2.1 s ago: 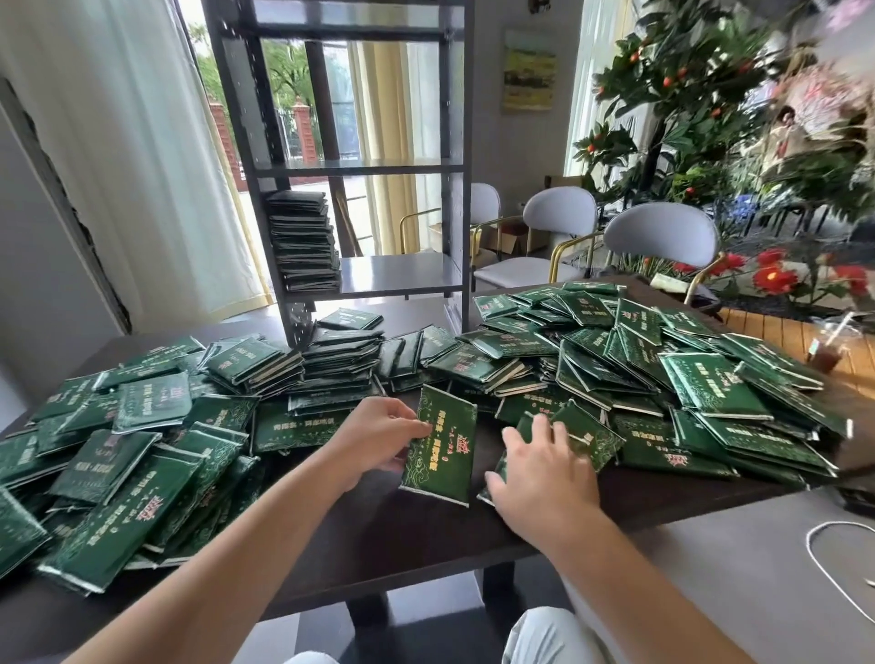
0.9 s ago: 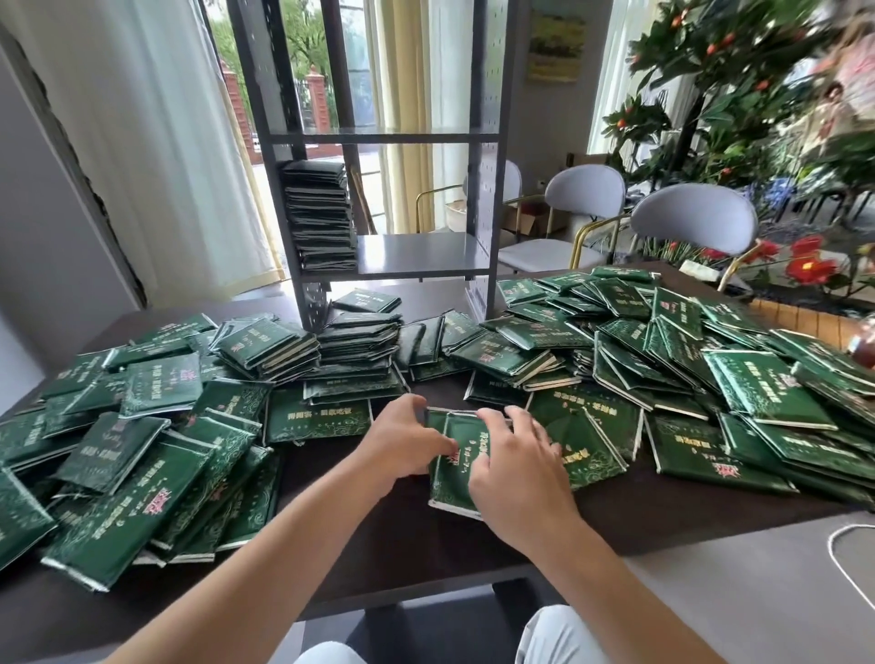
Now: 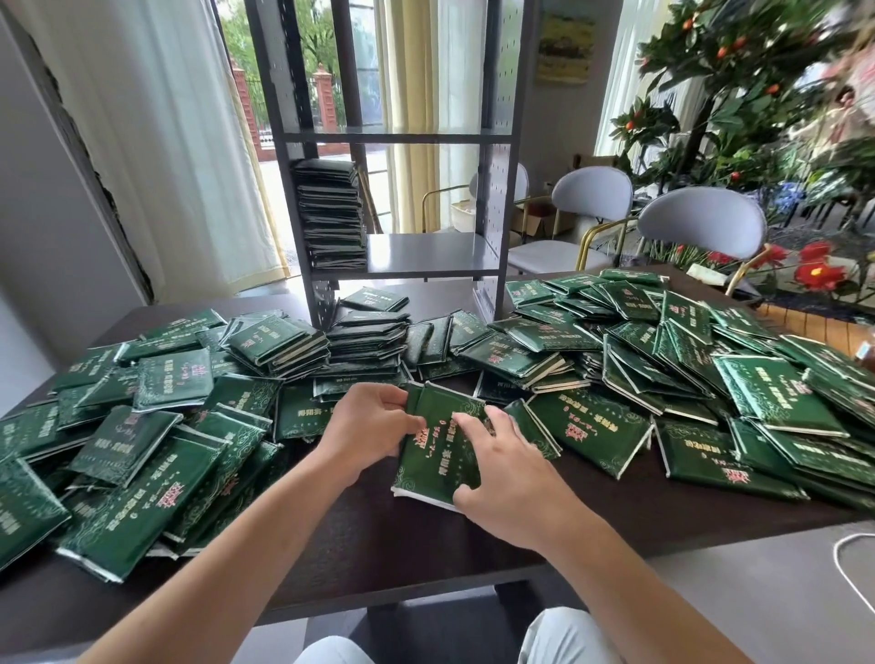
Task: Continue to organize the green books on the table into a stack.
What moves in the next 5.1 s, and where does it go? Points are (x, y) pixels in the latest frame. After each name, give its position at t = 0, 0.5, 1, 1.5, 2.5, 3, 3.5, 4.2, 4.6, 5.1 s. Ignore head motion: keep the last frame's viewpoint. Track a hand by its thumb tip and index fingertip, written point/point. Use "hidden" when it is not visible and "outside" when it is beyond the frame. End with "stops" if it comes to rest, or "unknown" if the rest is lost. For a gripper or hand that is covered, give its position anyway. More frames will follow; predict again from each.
stack of green books: (437, 449) (414, 442) (444, 451) (446, 442) (451, 442) (418, 412) (400, 419) (408, 420) (420, 431) (407, 426)
green book: (524, 433) (467, 437) hidden hidden hidden hidden hidden hidden hidden hidden
green book: (592, 429) (592, 429) (592, 429) (606, 423) (444, 438) hidden hidden hidden hidden hidden
green book: (267, 337) (267, 337) (267, 337) (267, 337) (267, 337) (267, 337) (267, 337) (279, 334) (393, 385) (407, 411)
left hand: (428, 426)/(421, 412) (403, 414)/(393, 399) (440, 425)/(436, 422) (441, 426)/(443, 423) (466, 428)/(452, 409) (407, 437)/(422, 389) (385, 439)/(392, 401) (282, 360)/(309, 324) (398, 410)/(420, 371) (334, 358)/(347, 323)
right hand: (467, 488)/(455, 413) (481, 482)/(440, 410) (468, 441)/(454, 408) (537, 437)/(540, 400) (461, 433)/(468, 370) (429, 413)/(441, 339) (412, 433)/(413, 381) (418, 421)/(434, 375) (425, 403)/(433, 366) (425, 406)/(433, 361)

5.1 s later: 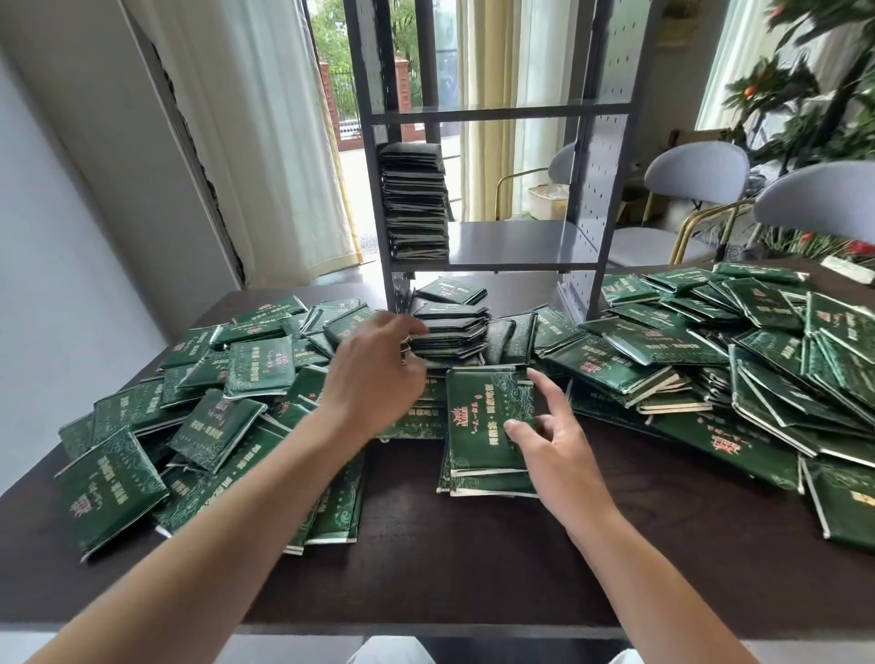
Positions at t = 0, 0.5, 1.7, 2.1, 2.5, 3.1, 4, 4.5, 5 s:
stack of green books: (488, 435) (486, 433) (477, 419) (482, 421) (490, 426) (496, 431) (487, 446) (489, 436) (493, 432)
green book: (358, 329) (383, 337) (474, 432) (483, 440) (490, 443) (496, 431) hidden hidden hidden
green book: hidden hidden (372, 336) (372, 336) (372, 336) (372, 336) (468, 387) (487, 418) (493, 450)
left hand: (413, 355)/(427, 318) (402, 352)/(410, 326) (475, 439)/(455, 357) (466, 452)/(473, 405) (472, 466)/(477, 406) (488, 444)/(489, 403) (449, 412)/(475, 381) (464, 425)/(454, 374) (487, 466)/(473, 393)
right hand: (509, 415)/(519, 365) (508, 422)/(493, 392) (500, 450)/(519, 369) (507, 459)/(505, 388) (504, 470)/(497, 383) (502, 451)/(512, 373) (492, 425)/(507, 356) (509, 429)/(513, 385) (510, 465)/(506, 380)

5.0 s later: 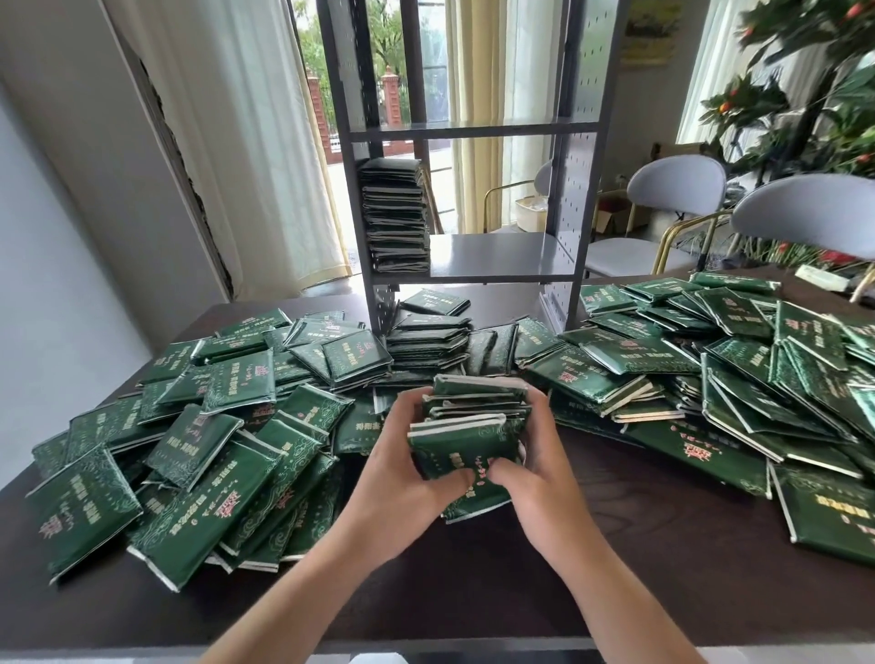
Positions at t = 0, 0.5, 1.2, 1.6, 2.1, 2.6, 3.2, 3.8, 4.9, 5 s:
green book: (468, 463) (470, 461) (467, 456) (466, 439) (475, 432) (476, 435) hidden hidden hidden hidden
green book: (355, 353) (355, 353) (355, 353) (355, 353) (352, 351) (436, 383) (470, 430) (474, 456) (476, 441) (476, 440)
green book: hidden hidden hidden hidden hidden (363, 359) (363, 359) (363, 359) (376, 364) (382, 369)
left hand: (464, 479)/(450, 406) (458, 470)/(445, 367) (457, 473)/(444, 375) (467, 440)/(455, 379) (375, 369)/(378, 332) (438, 399)/(454, 366) (465, 430)/(441, 393) (456, 473)/(443, 386) (411, 376)/(399, 351) (411, 378)/(407, 351)
right hand: (486, 477)/(482, 392) (484, 475)/(480, 382) (476, 474)/(465, 406) (465, 434)/(496, 374) (479, 425)/(509, 380) (487, 423)/(508, 378) (487, 418)/(503, 389) (482, 470)/(488, 377) (471, 428)/(510, 383) (467, 426)/(517, 377)

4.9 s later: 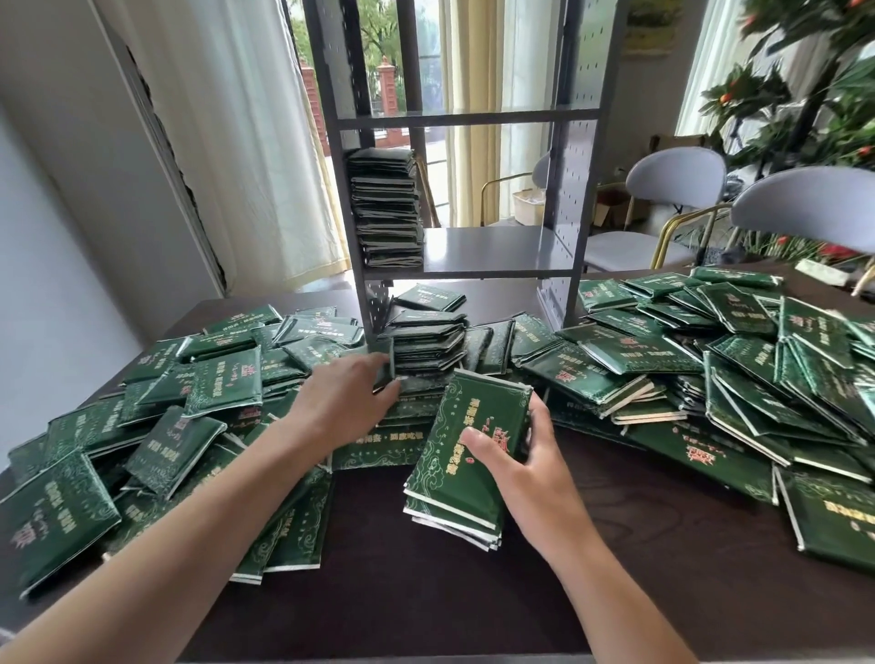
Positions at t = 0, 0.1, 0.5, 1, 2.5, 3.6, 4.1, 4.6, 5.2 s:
stack of green books: (468, 459) (467, 458) (465, 463) (462, 477) (475, 456) (481, 445) (478, 468) (470, 447) (465, 456)
green book: (366, 363) (373, 368) (418, 373) (450, 419) (474, 458) (481, 433) hidden hidden hidden
green book: hidden hidden hidden hidden (393, 397) (413, 389) (465, 399) (473, 420) (466, 487)
left hand: (402, 375)/(391, 349) (403, 378)/(399, 349) (383, 355)/(394, 314) (415, 431)/(420, 406) (469, 465)/(464, 421) (399, 392)/(411, 370) (447, 435)/(473, 397) (444, 420)/(439, 360) (459, 503)/(432, 365)
right hand: (464, 431)/(506, 383) (460, 429)/(513, 377) (461, 429)/(516, 371) (494, 406)/(534, 355) (474, 465)/(516, 355) (488, 417)/(517, 385) (486, 399)/(514, 373) (496, 412)/(513, 381) (481, 503)/(494, 367)

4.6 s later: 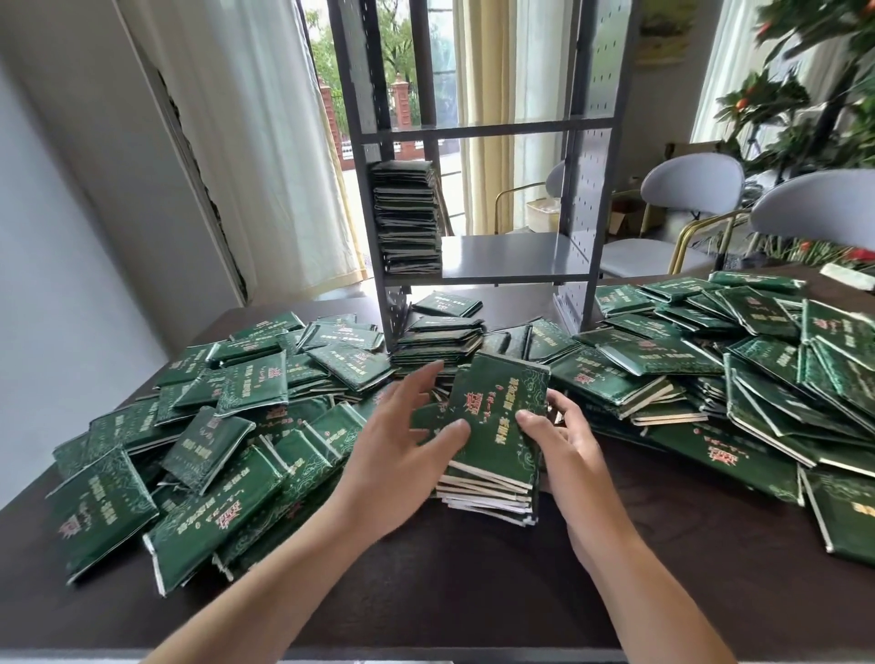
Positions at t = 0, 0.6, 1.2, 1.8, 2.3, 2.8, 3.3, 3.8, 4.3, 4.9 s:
green book: (495, 418) (490, 481) (489, 472) (501, 434) (500, 434) (503, 434) (490, 428) hidden hidden hidden
green book: hidden hidden hidden hidden (426, 419) (427, 429) (420, 363) (483, 398) (488, 413) (500, 419)
left hand: (466, 419)/(461, 360) (482, 499)/(454, 365) (480, 506)/(473, 417) (462, 387)/(457, 407) (443, 407)/(426, 399) (429, 428)/(425, 409) (394, 362)/(389, 332) (451, 409)/(445, 375) (473, 410)/(452, 373) (442, 407)/(446, 390)
right hand: (518, 410)/(532, 381) (503, 499)/(515, 367) (495, 474)/(520, 364) (501, 410)/(540, 368) (503, 410)/(538, 370) (510, 410)/(537, 373) (520, 412)/(532, 374) (541, 408)/(535, 377) (530, 407)/(532, 369) (515, 408)/(550, 378)

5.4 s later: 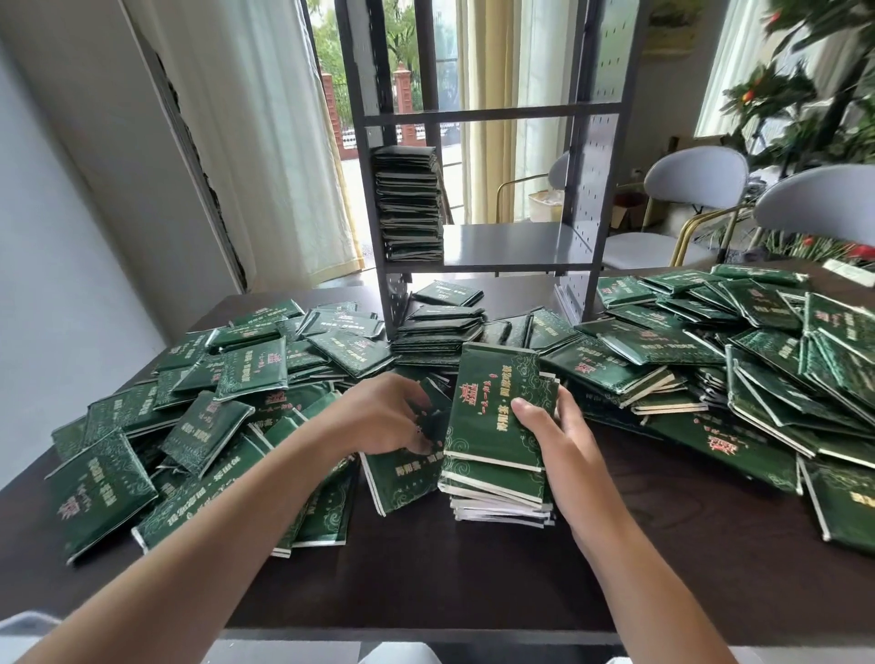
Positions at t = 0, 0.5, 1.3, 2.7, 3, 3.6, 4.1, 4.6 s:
green book: (417, 415) (397, 367) (481, 399) (507, 405) (506, 405) (507, 404) (505, 406) hidden
green book: (406, 468) (406, 468) (406, 468) (406, 436) (406, 434) (408, 384) (447, 335) (524, 383)
left hand: (431, 452)/(436, 412) (395, 344)/(391, 328) (482, 392)/(467, 362) (411, 387)/(405, 407) (418, 411)/(399, 397) (411, 364)/(407, 349) (431, 323)/(416, 297) (490, 354)/(471, 344)
right hand: (518, 391)/(553, 366) (513, 392)/(560, 344) (532, 391)/(541, 342) (522, 391)/(554, 341) (523, 394)/(552, 340) (523, 393)/(552, 341) (526, 391)/(551, 340) (557, 382)/(553, 345)

